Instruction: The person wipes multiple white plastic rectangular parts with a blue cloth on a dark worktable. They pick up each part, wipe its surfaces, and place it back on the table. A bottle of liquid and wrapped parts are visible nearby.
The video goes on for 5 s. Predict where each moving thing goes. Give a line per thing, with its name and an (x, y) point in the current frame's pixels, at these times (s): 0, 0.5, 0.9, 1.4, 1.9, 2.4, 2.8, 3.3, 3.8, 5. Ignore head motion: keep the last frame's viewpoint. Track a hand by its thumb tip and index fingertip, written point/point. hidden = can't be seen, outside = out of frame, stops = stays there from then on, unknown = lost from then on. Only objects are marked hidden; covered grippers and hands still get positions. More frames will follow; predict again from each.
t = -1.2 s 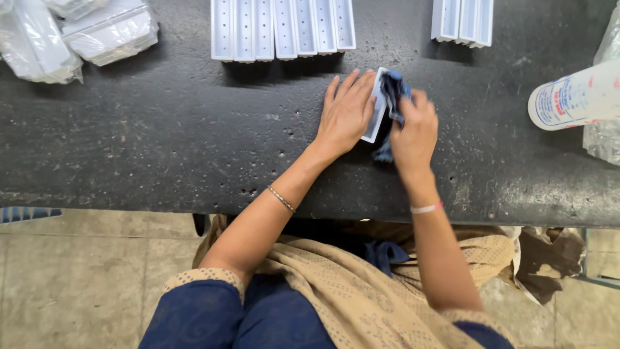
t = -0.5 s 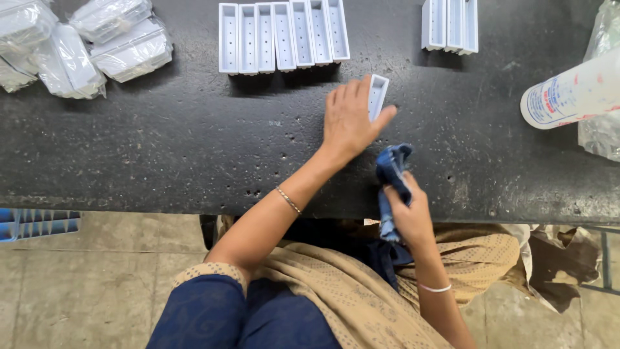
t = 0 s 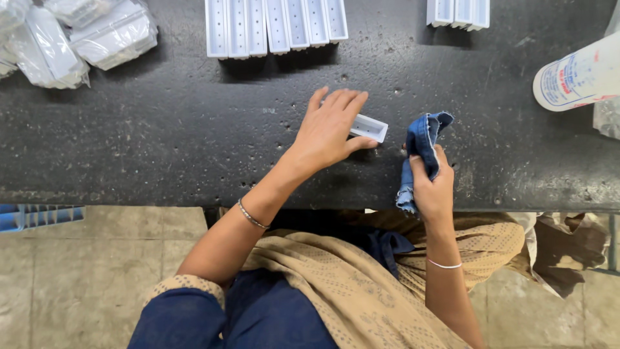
white plastic rectangular part: (355, 124) (347, 123) (349, 124) (352, 121) (351, 120) (303, 117) (291, 118) (278, 118) (262, 115) (293, 136)
blue denim cloth: (421, 153) (385, 153) (390, 152) (402, 170) (466, 159) (467, 156) (469, 157) (468, 157) (466, 157) (300, 162)
left hand: (373, 147)/(363, 93) (370, 168)/(373, 93) (372, 171)/(376, 93) (368, 157)/(373, 87) (347, 131)/(358, 101) (290, 111)/(311, 108) (275, 112)/(296, 109) (263, 111)/(285, 107) (245, 111)/(267, 104) (284, 135)/(299, 123)
right hand: (414, 155)/(410, 149) (392, 160)/(390, 143) (396, 166)/(393, 147) (408, 168)/(403, 154) (454, 152)/(457, 138) (456, 152)/(459, 138) (456, 154)/(460, 142) (458, 155)/(464, 142) (459, 155)/(464, 142) (319, 174)/(307, 157)

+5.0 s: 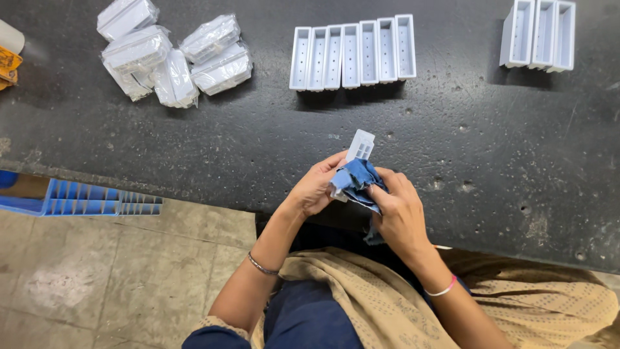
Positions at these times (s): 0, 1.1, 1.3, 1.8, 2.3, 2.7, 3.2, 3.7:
white plastic rectangular part: (354, 163) (351, 166) (353, 164) (349, 163) (348, 166) (350, 162) (325, 137) (275, 42)
blue denim cloth: (358, 188) (366, 175) (363, 194) (364, 204) (378, 177) (331, 229) (473, 203) (496, 192)
left hand: (345, 162)/(360, 152) (345, 162)/(359, 153) (345, 159)/(361, 149) (346, 162)/(359, 153) (344, 165)/(357, 158) (343, 160)/(356, 153) (316, 134)/(327, 127) (285, 51)/(274, 32)
right hand: (376, 202)/(366, 184) (376, 194)/(370, 167) (380, 210)/(370, 187) (378, 221)/(367, 195) (386, 191)/(380, 167) (363, 245)/(347, 233) (470, 196)/(473, 188) (486, 189)/(490, 179)

